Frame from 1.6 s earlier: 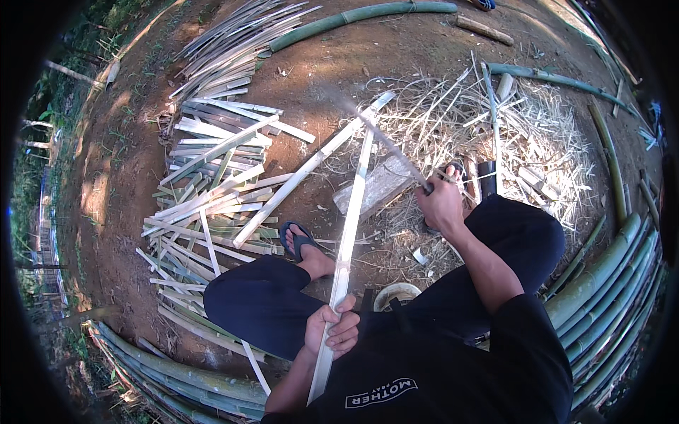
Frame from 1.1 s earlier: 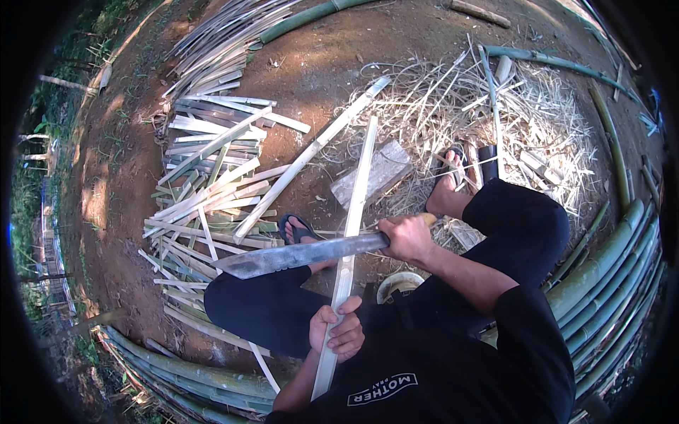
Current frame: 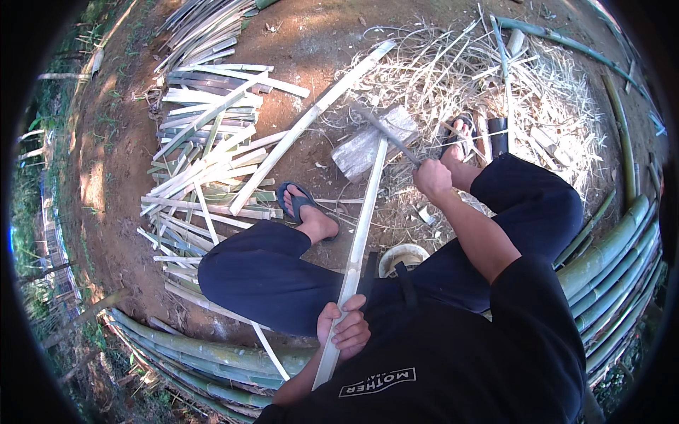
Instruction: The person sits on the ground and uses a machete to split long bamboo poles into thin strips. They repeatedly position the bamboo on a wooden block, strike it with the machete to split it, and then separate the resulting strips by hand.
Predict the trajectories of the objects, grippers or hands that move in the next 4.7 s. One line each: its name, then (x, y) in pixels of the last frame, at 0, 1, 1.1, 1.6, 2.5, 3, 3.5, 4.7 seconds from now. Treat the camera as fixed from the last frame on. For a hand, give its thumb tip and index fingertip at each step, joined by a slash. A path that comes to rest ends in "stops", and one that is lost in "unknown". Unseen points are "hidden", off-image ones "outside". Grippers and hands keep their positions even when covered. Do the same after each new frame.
machete: (387, 134) (395, 131) (404, 126) (406, 127) (409, 129) stops
narrow pale bamboo strip: (358, 254) (187, 307) (192, 301) (229, 302) (214, 302) (205, 306) (205, 315) (205, 315)
left hand: (337, 311)/(342, 312) (193, 281)/(183, 280) (202, 282)/(195, 283) (254, 301)/(251, 307) (231, 306)/(226, 313) (222, 302)/(215, 308) (240, 228)/(233, 227) (284, 315)/(292, 325)
right hand: (418, 173)/(424, 174) (422, 173)/(435, 174) (427, 172)/(440, 175) (429, 173)/(439, 181) (432, 176)/(440, 184) (429, 179)/(436, 187) stops

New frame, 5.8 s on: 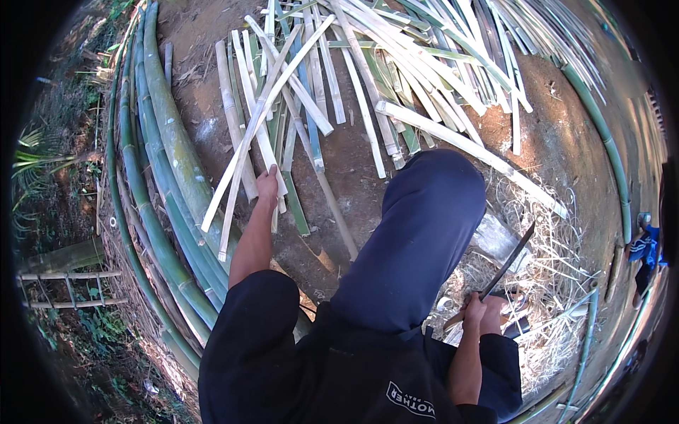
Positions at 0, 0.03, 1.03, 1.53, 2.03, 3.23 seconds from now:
left hand: (271, 166)/(277, 171) (272, 166)/(278, 171) (274, 170)/(268, 177) (260, 187)/(244, 194) (268, 191)/(250, 194) (396, 125)/(392, 127)

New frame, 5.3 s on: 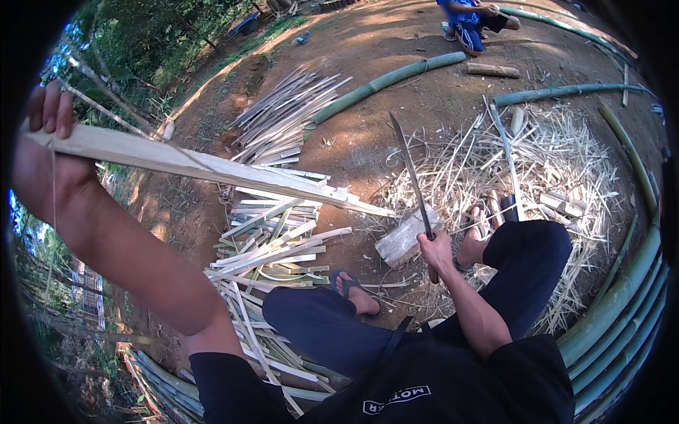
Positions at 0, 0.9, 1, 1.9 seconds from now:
machete: (412, 175) (289, 125) (286, 125) (274, 161)
long wide bamboo slat: (207, 166) (276, 138) (278, 137) (264, 139)
right hand: (420, 234)/(424, 242) (412, 270)/(407, 279) (413, 276)/(411, 283) (384, 258)/(402, 273)

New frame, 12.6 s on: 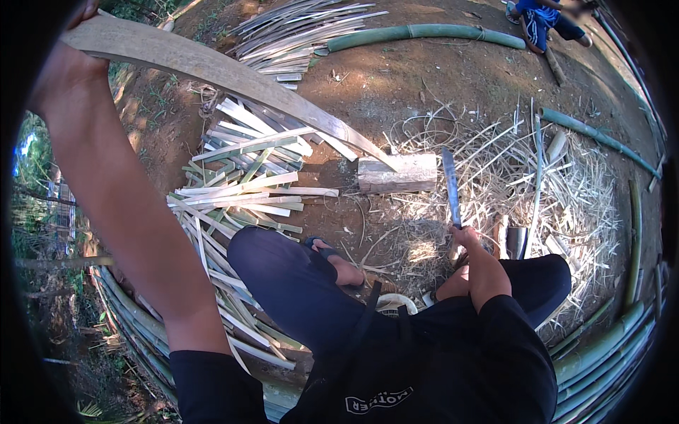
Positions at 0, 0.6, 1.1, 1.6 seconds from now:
machete: (452, 189) (437, 190) (452, 187) (412, 120)
long wide bamboo slat: hidden hidden (203, 88) (177, 84)
right hand: (444, 228)/(455, 232) (446, 240)/(459, 236) (452, 223)/(463, 228) (424, 223)/(431, 214)

